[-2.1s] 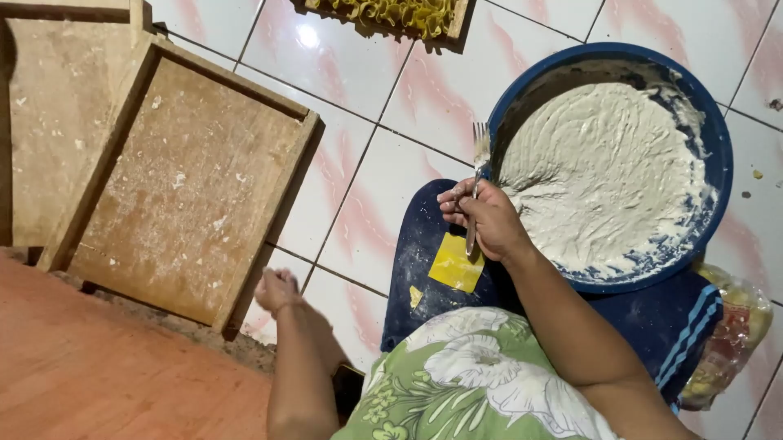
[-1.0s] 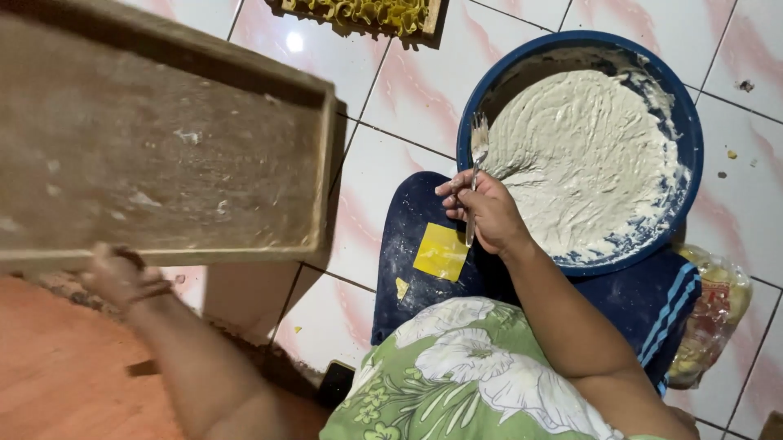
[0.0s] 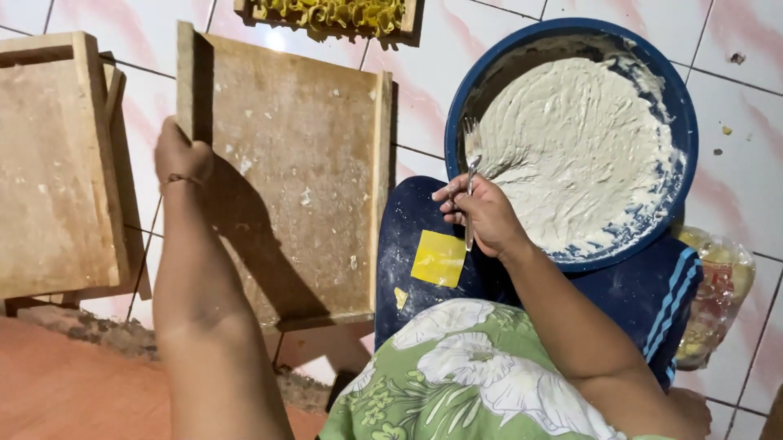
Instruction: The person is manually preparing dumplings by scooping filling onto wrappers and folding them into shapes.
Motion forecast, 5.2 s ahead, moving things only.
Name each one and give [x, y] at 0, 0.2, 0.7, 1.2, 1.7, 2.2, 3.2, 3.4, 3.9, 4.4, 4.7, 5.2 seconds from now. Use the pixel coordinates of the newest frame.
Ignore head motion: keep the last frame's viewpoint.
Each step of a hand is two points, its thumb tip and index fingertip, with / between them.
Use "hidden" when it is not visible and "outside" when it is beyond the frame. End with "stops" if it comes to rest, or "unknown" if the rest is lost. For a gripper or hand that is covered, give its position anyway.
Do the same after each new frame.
wooden tray: [288, 181] [290, 180] [302, 182] [306, 171] stops
metal fork: [471, 178] [472, 175] [495, 169] [518, 170] [533, 191] [554, 218] [479, 226] [491, 219] [490, 213] [474, 225] [488, 215] [565, 221]
yellow dumpling wrapper: [438, 259] [438, 259] [438, 259] [438, 259] [430, 250] [429, 250] [445, 237] [463, 240] [453, 237] [380, 203] [386, 193] [419, 193]
left hand: [193, 151]/[188, 132] [208, 145]/[190, 127] [251, 158]/[223, 141] [314, 149]/[305, 125] [449, 289]/[449, 276] [443, 269]/[442, 269] [442, 221]/[445, 226] [464, 234]/[456, 230] [454, 235]/[448, 234] [379, 214]/[373, 208] [389, 212]/[386, 191] [408, 186]/[419, 189]
right hand: [456, 197]/[451, 188] [457, 194]/[453, 186] [478, 189]/[474, 180] [510, 193]/[508, 172] [541, 204]/[531, 195] [555, 216]/[551, 218] [451, 246]/[465, 237] [460, 237]/[471, 227] [472, 234]/[472, 218] [469, 241]/[461, 228] [486, 230]/[475, 218] [565, 221]/[562, 230]

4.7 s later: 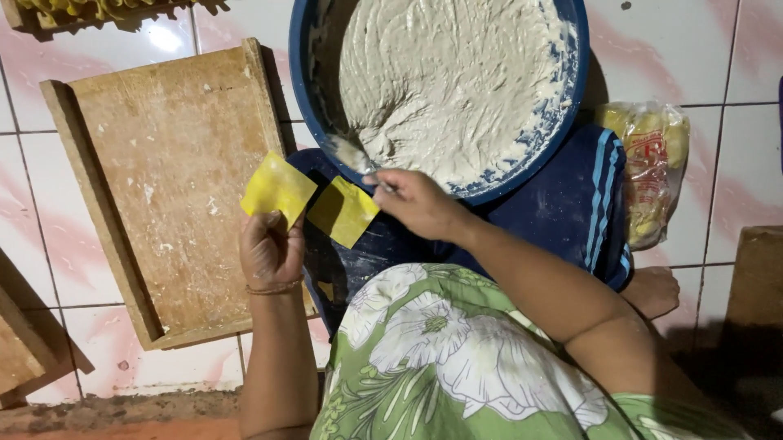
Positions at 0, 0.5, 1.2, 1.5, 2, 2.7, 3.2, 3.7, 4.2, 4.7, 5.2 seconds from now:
metal fork: [379, 182] [481, 150] [442, 141] [414, 150] [440, 137] [460, 143] [429, 140] [411, 146] [467, 131] [444, 131] [437, 131]
yellow dumpling wrapper: [278, 189] [310, 177] [326, 163] [356, 154] [330, 144] [327, 143] [340, 143] [337, 145] [320, 141] [333, 142] [327, 135]
left hand: [279, 213]/[266, 191] [282, 179]/[297, 178] [297, 157]/[316, 182] [328, 147]/[347, 155] [298, 143]/[315, 130] [287, 137]/[312, 162] [310, 143]/[329, 136] [300, 152]/[319, 137] [277, 141]/[301, 126] [292, 141]/[314, 132] [289, 134]/[311, 125]
right hand: [381, 201]/[368, 189] [479, 151]/[482, 161] [443, 142]/[436, 140] [432, 153]/[417, 146] [445, 138]/[430, 138] [463, 145]/[464, 159] [447, 151]/[431, 144] [428, 155]/[416, 146] [465, 140]/[471, 147] [451, 137]/[444, 131] [445, 135]/[435, 130]

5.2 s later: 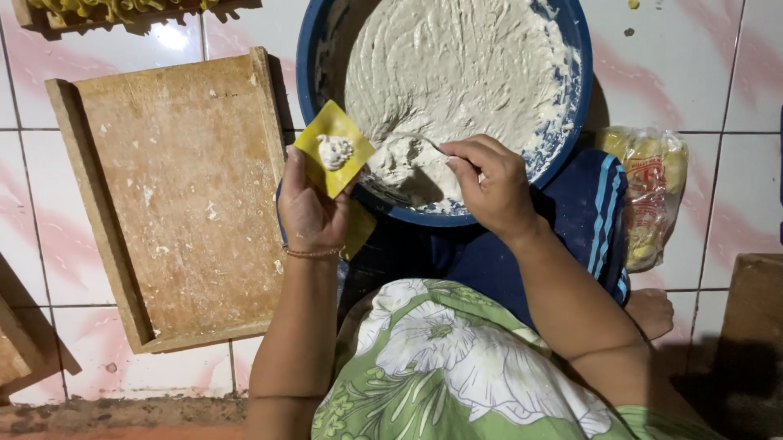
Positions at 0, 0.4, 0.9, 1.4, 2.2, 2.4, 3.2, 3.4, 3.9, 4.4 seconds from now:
metal fork: [443, 150] [438, 178] [445, 195] [466, 180] [457, 189] [459, 191] [473, 165] [476, 176] [461, 187] [451, 187]
yellow dumpling wrapper: [333, 149] [397, 174] [408, 182] [410, 186] [413, 198] [413, 197] [423, 193] [423, 193] [433, 186] [425, 184]
left hand: [296, 147]/[318, 139] [358, 158]/[392, 157] [399, 158]/[434, 170] [406, 179]/[419, 158] [409, 183]/[410, 174] [411, 191]/[415, 178] [401, 193]/[407, 184] [410, 192]/[412, 181] [429, 202]/[429, 176] [421, 199]/[416, 171]
right hand: [450, 155]/[441, 150] [426, 170]/[425, 174] [431, 183]/[421, 184] [433, 176]/[433, 180] [420, 184]/[417, 176] [424, 179]/[422, 188] [442, 172]/[439, 175] [440, 183]/[439, 177] [434, 186]/[440, 186] [439, 182]/[435, 191]

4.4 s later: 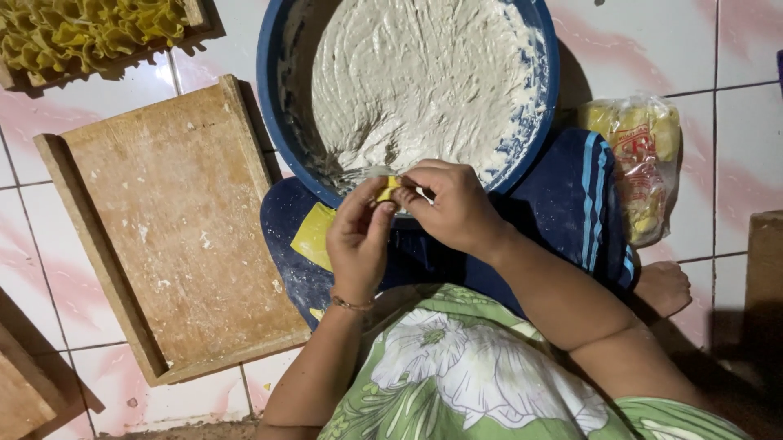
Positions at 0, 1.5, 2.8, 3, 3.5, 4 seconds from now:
metal fork: [416, 188] [425, 163] [408, 162] [411, 159] [447, 166] [431, 171]
yellow dumpling wrapper: [390, 188] [392, 200] [288, 310] [293, 313] hidden hidden
yellow dumpling wrapper: [316, 236] [316, 236] [316, 236] [316, 236] [316, 229] [297, 243]
left hand: [390, 203]/[382, 177] [387, 203]/[391, 189] [290, 314]/[291, 314] [299, 318]/[299, 317] [333, 257]/[332, 252] [267, 241]/[274, 242]
right hand: [403, 185]/[400, 194] [398, 172]/[396, 178] [393, 170]/[390, 176] [403, 175]/[394, 167] [441, 170]/[442, 168] [431, 174]/[431, 184]

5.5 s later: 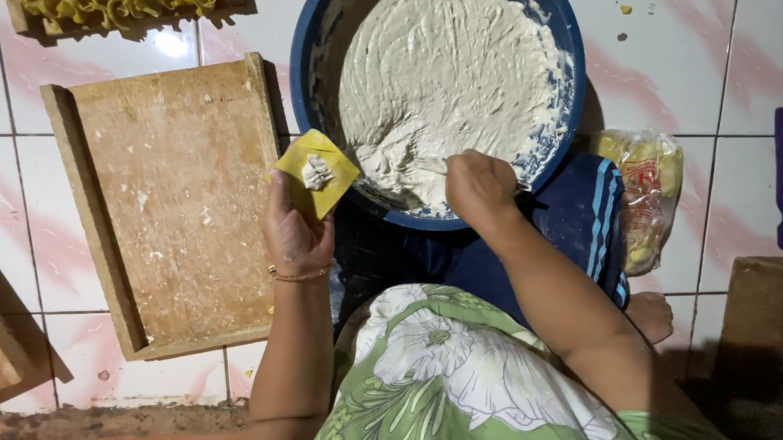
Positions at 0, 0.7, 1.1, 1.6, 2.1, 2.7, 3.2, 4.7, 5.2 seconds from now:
metal fork: [462, 172] [425, 184] [427, 186] [443, 182] [452, 203] [477, 193] [464, 207] [465, 182] [458, 185]
yellow dumpling wrapper: [316, 172] [369, 184] [364, 182] [361, 183] [399, 214] [403, 202] [412, 207] [419, 203] [432, 188]
left hand: [272, 173]/[292, 155] [332, 169]/[357, 162] [330, 175]/[351, 164] [319, 174]/[347, 161] [388, 178]/[429, 189] [392, 191]/[412, 171] [413, 196]/[414, 186] [405, 199]/[406, 187] [415, 202]/[419, 179]
right hand: [456, 178]/[461, 188] [431, 189]/[420, 181] [432, 187]/[418, 179] [423, 196]/[429, 173] [420, 197]/[414, 193] [443, 189]/[435, 178] [423, 196]/[420, 196] [434, 187]/[434, 194] [426, 197]/[429, 188]

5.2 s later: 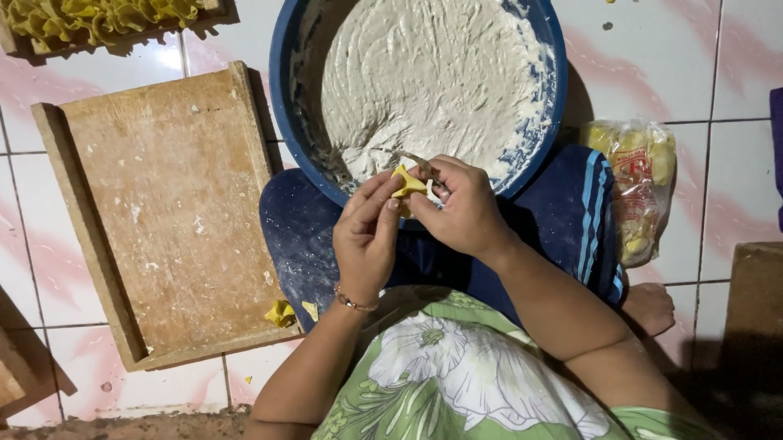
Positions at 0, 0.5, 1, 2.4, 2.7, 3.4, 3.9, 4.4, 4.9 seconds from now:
metal fork: [437, 180] [423, 182] [447, 156] [437, 158] [450, 154] [447, 152] [460, 150] [441, 179] [396, 152]
yellow dumpling wrapper: [407, 183] [411, 183] [367, 194] [278, 309] [281, 309] [281, 313] stops
plastic bag of yellow wrappers: [636, 186] [636, 186] [636, 186] [636, 186] [636, 186] [636, 186] [636, 186] [636, 186] [625, 174]
left hand: [394, 199]/[396, 176] [407, 214]/[399, 175] [370, 202]/[356, 172] [277, 315]/[267, 302] [291, 313]/[274, 303] [298, 235]/[298, 230] [434, 222]/[443, 214] [466, 244]/[459, 255] [427, 214]/[431, 208]
right hand: [406, 194]/[408, 184] [413, 182]/[411, 191] [428, 170]/[418, 165] [421, 159]/[414, 155] [432, 159]/[424, 147] [442, 165]/[443, 143] [453, 164]/[451, 145] [442, 189]/[435, 173] [609, 189]/[600, 185]

